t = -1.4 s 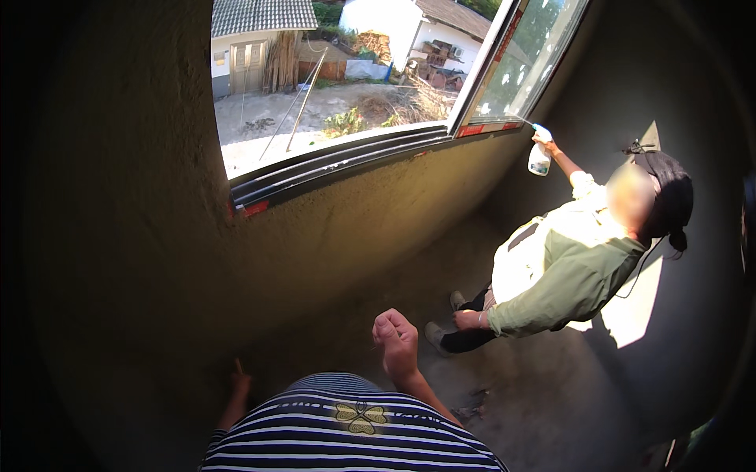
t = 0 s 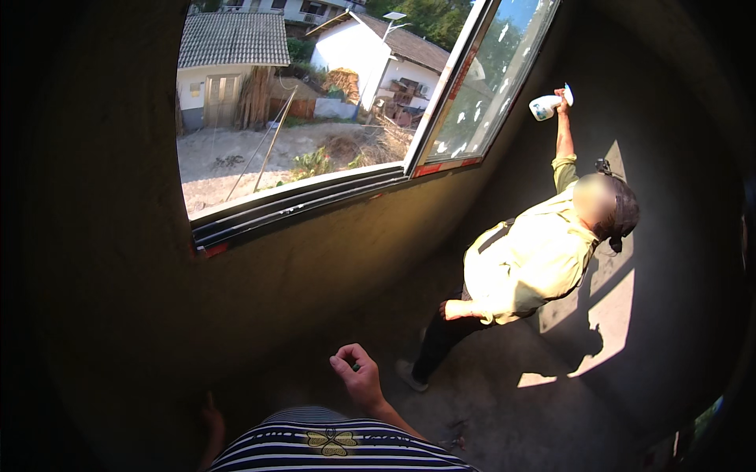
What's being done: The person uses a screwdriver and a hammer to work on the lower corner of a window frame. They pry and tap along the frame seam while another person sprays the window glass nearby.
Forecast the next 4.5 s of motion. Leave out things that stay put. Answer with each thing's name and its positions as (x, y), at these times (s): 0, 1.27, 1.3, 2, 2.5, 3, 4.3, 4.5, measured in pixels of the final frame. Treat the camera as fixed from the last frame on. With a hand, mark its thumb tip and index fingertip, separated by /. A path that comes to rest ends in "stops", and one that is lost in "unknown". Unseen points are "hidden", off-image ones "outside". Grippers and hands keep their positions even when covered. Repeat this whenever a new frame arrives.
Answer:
flat screwdriver with green and yellow handle: (354, 366) (334, 345) (332, 342) (256, 270) (250, 208) (212, 192) (226, 181) (241, 186)
wide scraper with wooden handle: hidden (168, 316) (163, 316) (111, 297) (102, 267) (101, 227) (108, 214) (112, 211)
left hand: (211, 401)/(203, 387) (180, 298)/(176, 289) (177, 297)/(172, 286) (130, 297)/(125, 263) (112, 257)/(103, 241) (106, 209)/(76, 181) (113, 197)/(85, 166) (118, 193)/(89, 163)
right hand: (331, 359)/(333, 361) (318, 342)/(314, 339) (316, 338)/(312, 335) (286, 249)/(273, 261) (319, 164)/(295, 208) (252, 182)/(240, 215) (261, 178)/(255, 213) (280, 184)/(268, 217)

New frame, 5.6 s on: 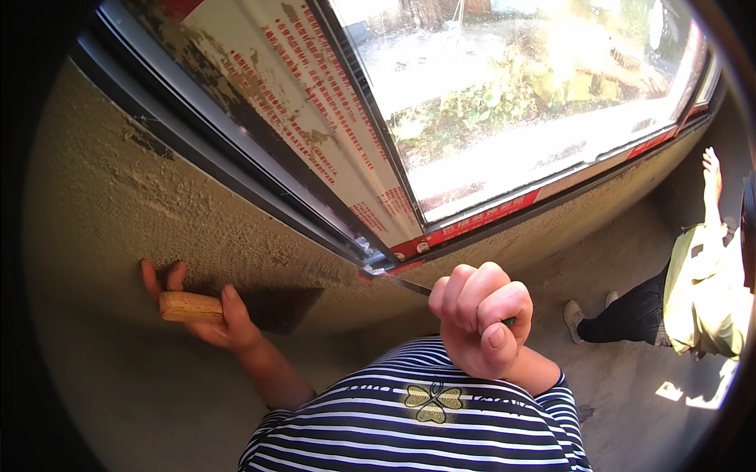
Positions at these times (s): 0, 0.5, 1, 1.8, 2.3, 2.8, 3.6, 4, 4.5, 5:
flat screwdriver with green and yellow handle: (423, 290) (415, 295) (409, 293) (377, 268) (376, 268) (381, 268) (385, 257) (395, 262) (401, 270) hidden
wide scraper with wooden handle: (223, 309) (226, 308) (226, 308) (228, 312) (229, 315) (225, 305) (246, 283) (253, 289) (271, 310) hidden
right hand: (491, 339)/(474, 337) (420, 312)/(427, 304) (425, 309)/(418, 295) (409, 303)/(385, 268) (404, 301)/(388, 270) (395, 286)/(391, 271) (394, 276)/(394, 271) (394, 278)/(397, 274) (403, 283)/(406, 278) (442, 303)/(441, 297)

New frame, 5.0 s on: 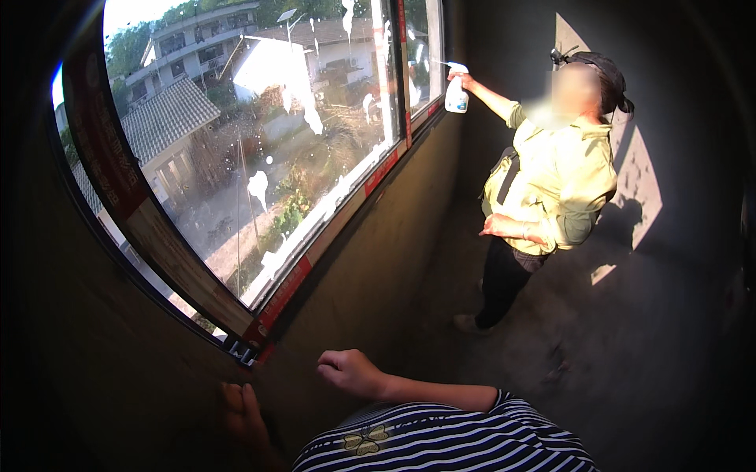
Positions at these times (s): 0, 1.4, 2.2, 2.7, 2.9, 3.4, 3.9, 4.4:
flat screwdriver with green and yellow handle: hidden (329, 351) (313, 329) (303, 304) (298, 293) (309, 294) (317, 300) (308, 305)
left hand: (245, 388)/(247, 395) (250, 388)/(249, 388) (250, 395)/(236, 387) (240, 392)/(220, 376) (240, 390)/(227, 378) (245, 386)/(229, 373) (246, 385)/(224, 369) (242, 389)/(217, 371)
right hand: (318, 368)/(317, 367) (339, 359)/(340, 358) (329, 329)/(322, 324) (311, 293)/(309, 294) (302, 282)/(306, 284) (314, 285)/(318, 285) (327, 296)/(327, 296) (325, 303)/(315, 300)

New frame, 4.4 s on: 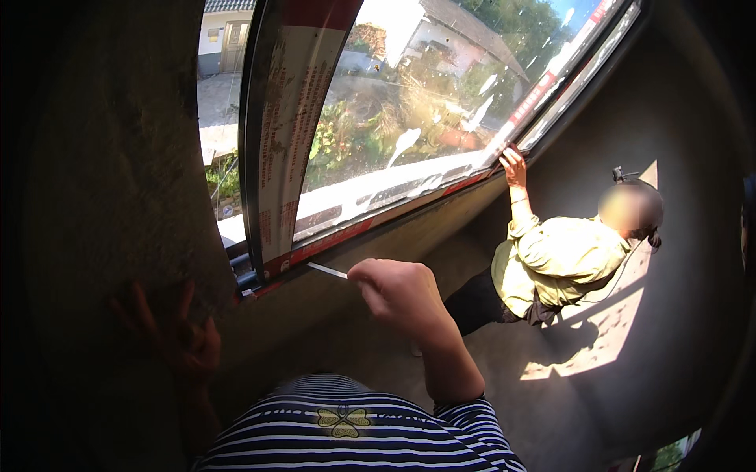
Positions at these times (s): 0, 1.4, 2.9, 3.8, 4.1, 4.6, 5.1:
flat screwdriver with green and yellow handle: (339, 274) (251, 331) (196, 290) (209, 315) (218, 308) (199, 297) (196, 302)
wide scraper with wooden handle: (193, 330) (152, 411) (150, 400) (153, 421) (151, 416) (149, 411) (153, 399)
left hand: (200, 318)/(182, 286) (175, 406)/(164, 385) (151, 425)/(130, 388) (154, 429)/(128, 395) (156, 429)/(130, 393) (154, 428)/(128, 389) (154, 418)/(128, 382)
right hand: (359, 284)/(352, 274) (254, 351)/(254, 332) (219, 288)/(211, 293) (238, 312)/(243, 345) (266, 277)/(258, 329) (234, 294)/(240, 329) (223, 310)/(235, 339)

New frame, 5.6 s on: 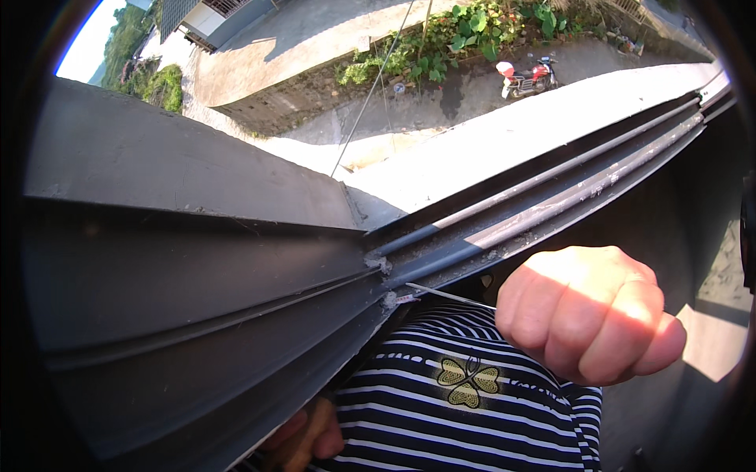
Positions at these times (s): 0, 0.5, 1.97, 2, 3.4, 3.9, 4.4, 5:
flat screwdriver with green and yellow handle: (478, 303) (440, 281) (455, 294) (455, 293) (451, 291) (455, 292) (426, 295) (427, 291)
wide scraper with wooden handle: (314, 425) (319, 424) (316, 435) (317, 434) (319, 415) (325, 398) (323, 395) (319, 393)
left hand: (316, 447)/(280, 413) (319, 442)/(278, 411) (315, 448)/(277, 416) (315, 449)/(277, 417) (322, 457)/(287, 417) (330, 439)/(297, 394) (339, 439)/(301, 391) (318, 434)/(285, 396)
right hand: (622, 352)/(554, 372) (571, 256)/(524, 323) (474, 297)/(509, 297) (475, 297)/(510, 298) (475, 290)/(507, 301) (467, 294)/(498, 307) (470, 310)/(480, 312) (462, 305)/(473, 305)

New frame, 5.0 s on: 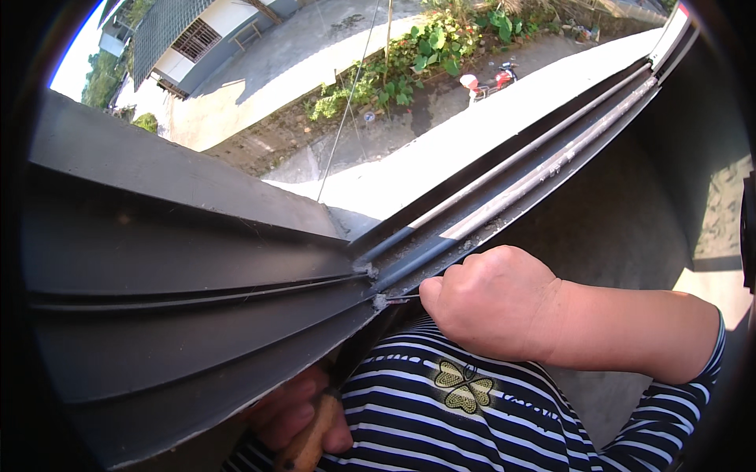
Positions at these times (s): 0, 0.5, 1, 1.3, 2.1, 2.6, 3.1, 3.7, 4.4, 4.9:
flat screwdriver with green and yellow handle: (412, 296) (429, 301) (409, 300) (431, 298) (416, 294) (415, 294) (406, 292) (430, 266) (439, 188) (485, 230)
wide scraper with wooden handle: (325, 406) (327, 404) (326, 407) (333, 405) (334, 392) (331, 389) (330, 389) (332, 385) (336, 367) (341, 358)
small gray lump of cement: (379, 302) (379, 302) (379, 302) (379, 302) (379, 302) (379, 302) (379, 302) (379, 302) (439, 220) hidden
left hand: (329, 447)/(292, 410) (341, 443)/(294, 414) (330, 456)/(291, 417) (347, 454)/(305, 408) (336, 429)/(295, 385) (329, 424)/(289, 382) (326, 419)/(289, 379) (337, 413)/(296, 371) (353, 366)/(315, 347) (354, 359)/(325, 333)
right hand: (448, 304)/(458, 303) (450, 303)/(453, 304) (455, 309)/(464, 305) (454, 300)/(469, 302) (432, 295)/(446, 297) (426, 298)/(440, 299) (409, 300)/(422, 299) (416, 289)/(435, 269) (447, 218)/(445, 201) (481, 249)/(479, 237)

